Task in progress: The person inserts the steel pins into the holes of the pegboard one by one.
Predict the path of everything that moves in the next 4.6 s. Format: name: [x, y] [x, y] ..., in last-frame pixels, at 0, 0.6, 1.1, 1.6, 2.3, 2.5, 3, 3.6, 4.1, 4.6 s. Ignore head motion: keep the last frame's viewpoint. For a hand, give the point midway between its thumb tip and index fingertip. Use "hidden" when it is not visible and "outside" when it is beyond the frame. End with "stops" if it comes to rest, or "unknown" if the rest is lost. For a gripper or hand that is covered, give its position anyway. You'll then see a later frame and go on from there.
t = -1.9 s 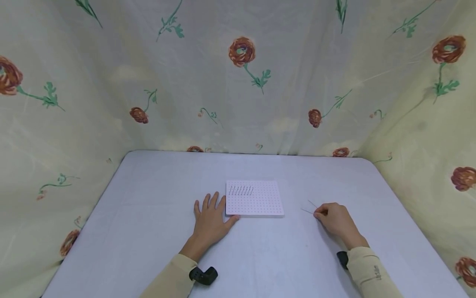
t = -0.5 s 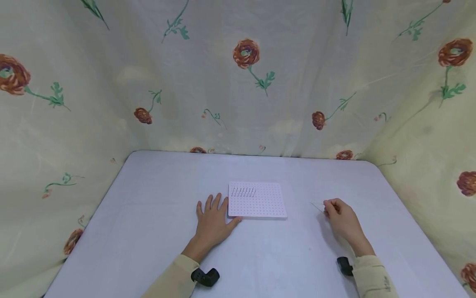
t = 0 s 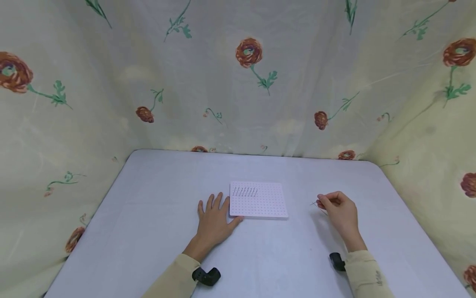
thin steel pin: [315, 203] [291, 195] [270, 190] [259, 192] stops
right hand: [320, 194] [297, 186] [277, 183] [265, 184] [263, 187] [262, 188] [262, 189] [276, 184] [302, 186] [322, 195]

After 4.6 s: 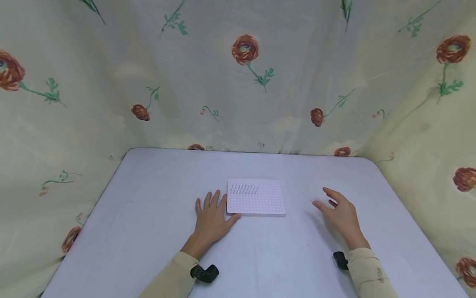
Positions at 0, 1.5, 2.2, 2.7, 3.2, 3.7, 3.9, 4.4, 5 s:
right hand: [318, 191] [322, 203] [321, 204] [322, 205] [324, 204] [325, 200] [323, 197] [318, 202] [317, 207]

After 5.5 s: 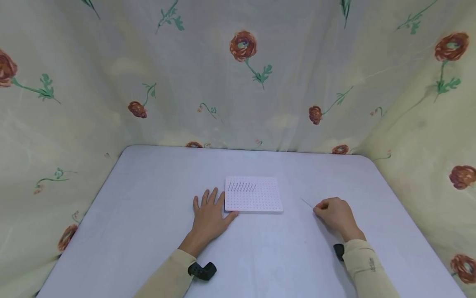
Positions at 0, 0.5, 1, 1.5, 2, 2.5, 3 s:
thin steel pin: [308, 204] [309, 202] [310, 199] [306, 201] [296, 192] [274, 183] hidden
right hand: [315, 207] [318, 203] [318, 196] [315, 192] [304, 183] [282, 175] unknown

